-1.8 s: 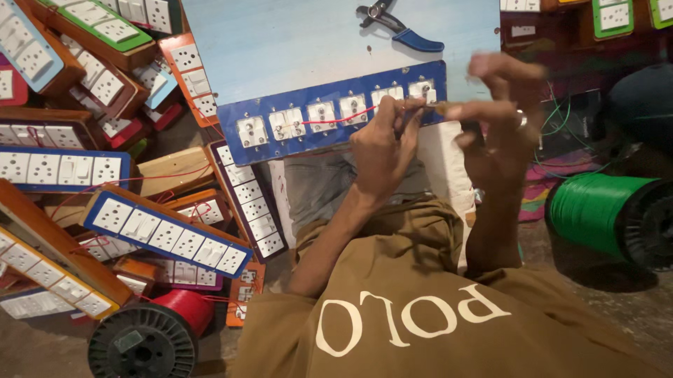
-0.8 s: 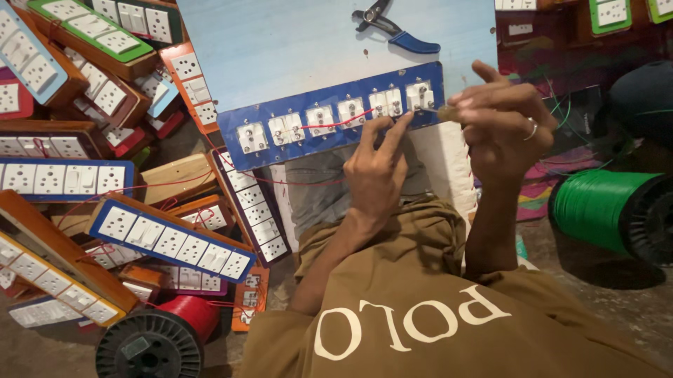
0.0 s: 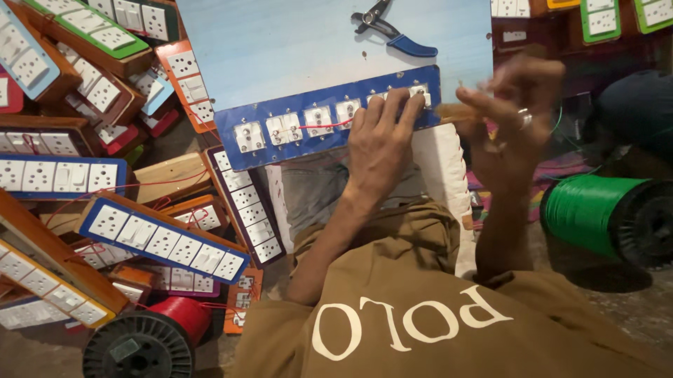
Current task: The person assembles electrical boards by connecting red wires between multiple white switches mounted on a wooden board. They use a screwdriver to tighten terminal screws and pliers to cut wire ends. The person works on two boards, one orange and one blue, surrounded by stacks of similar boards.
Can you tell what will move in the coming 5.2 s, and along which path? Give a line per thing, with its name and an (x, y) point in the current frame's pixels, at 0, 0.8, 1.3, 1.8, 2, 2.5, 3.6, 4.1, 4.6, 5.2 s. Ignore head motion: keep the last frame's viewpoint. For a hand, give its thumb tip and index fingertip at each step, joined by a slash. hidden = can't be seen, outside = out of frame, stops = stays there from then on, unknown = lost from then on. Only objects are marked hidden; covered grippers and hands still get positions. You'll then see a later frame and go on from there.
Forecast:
yellow-handled screwdriver: (448, 110) (481, 89) (354, 77) (354, 77) (354, 77) (354, 77) (354, 77) (354, 77) (354, 77) (450, 36)
blue-handled wire cutter pliers: (379, 23) (379, 23) outside (398, 148) (400, 146) (407, 160) (446, 125) (450, 130) (472, 72) (342, 20)
short red wire: hidden hidden hidden (402, 114) (403, 114) (402, 115) (412, 116) (422, 101) (409, 105) (378, 109)
left hand: (402, 122)/(418, 95) (429, 116)/(419, 112) (424, 120)/(414, 99) (385, 134)/(377, 120) (387, 131)/(376, 123) (391, 139)/(388, 127) (399, 126)/(403, 112) (425, 127)/(411, 114) (440, 121)/(406, 107) (401, 117)/(383, 117)
right hand: (454, 119)/(483, 93) (452, 92)/(475, 63) (437, 22)/outside (401, 172)/(385, 154) (397, 166)/(387, 156) (395, 179)/(397, 145) (429, 147)/(455, 103) (448, 146)/(463, 117) (461, 97)/(474, 51) (452, 45)/(459, 7)

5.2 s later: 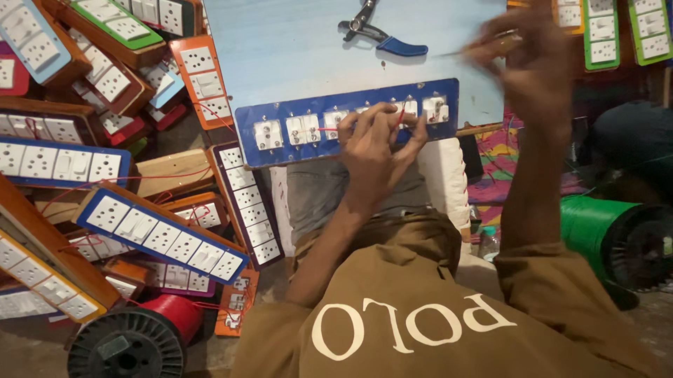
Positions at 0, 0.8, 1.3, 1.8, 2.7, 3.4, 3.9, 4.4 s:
yellow-handled screwdriver: (482, 46) (445, 134) (445, 133) (449, 123) (446, 121) (453, 114) (430, 120) (429, 131)
left hand: (422, 123)/(405, 121) (407, 119)/(406, 105) (406, 120)/(404, 102) (422, 131)/(404, 116) (417, 127)/(400, 115) (413, 128)/(399, 118) (404, 131)/(391, 121) (403, 134)/(392, 122)
right hand: (480, 55)/(487, 20) (419, 128)/(432, 125) (423, 117)/(432, 107) (473, 125)/(492, 117) (452, 128)/(465, 117) (474, 110)/(491, 93) (452, 109)/(449, 98) (410, 134)/(441, 114)

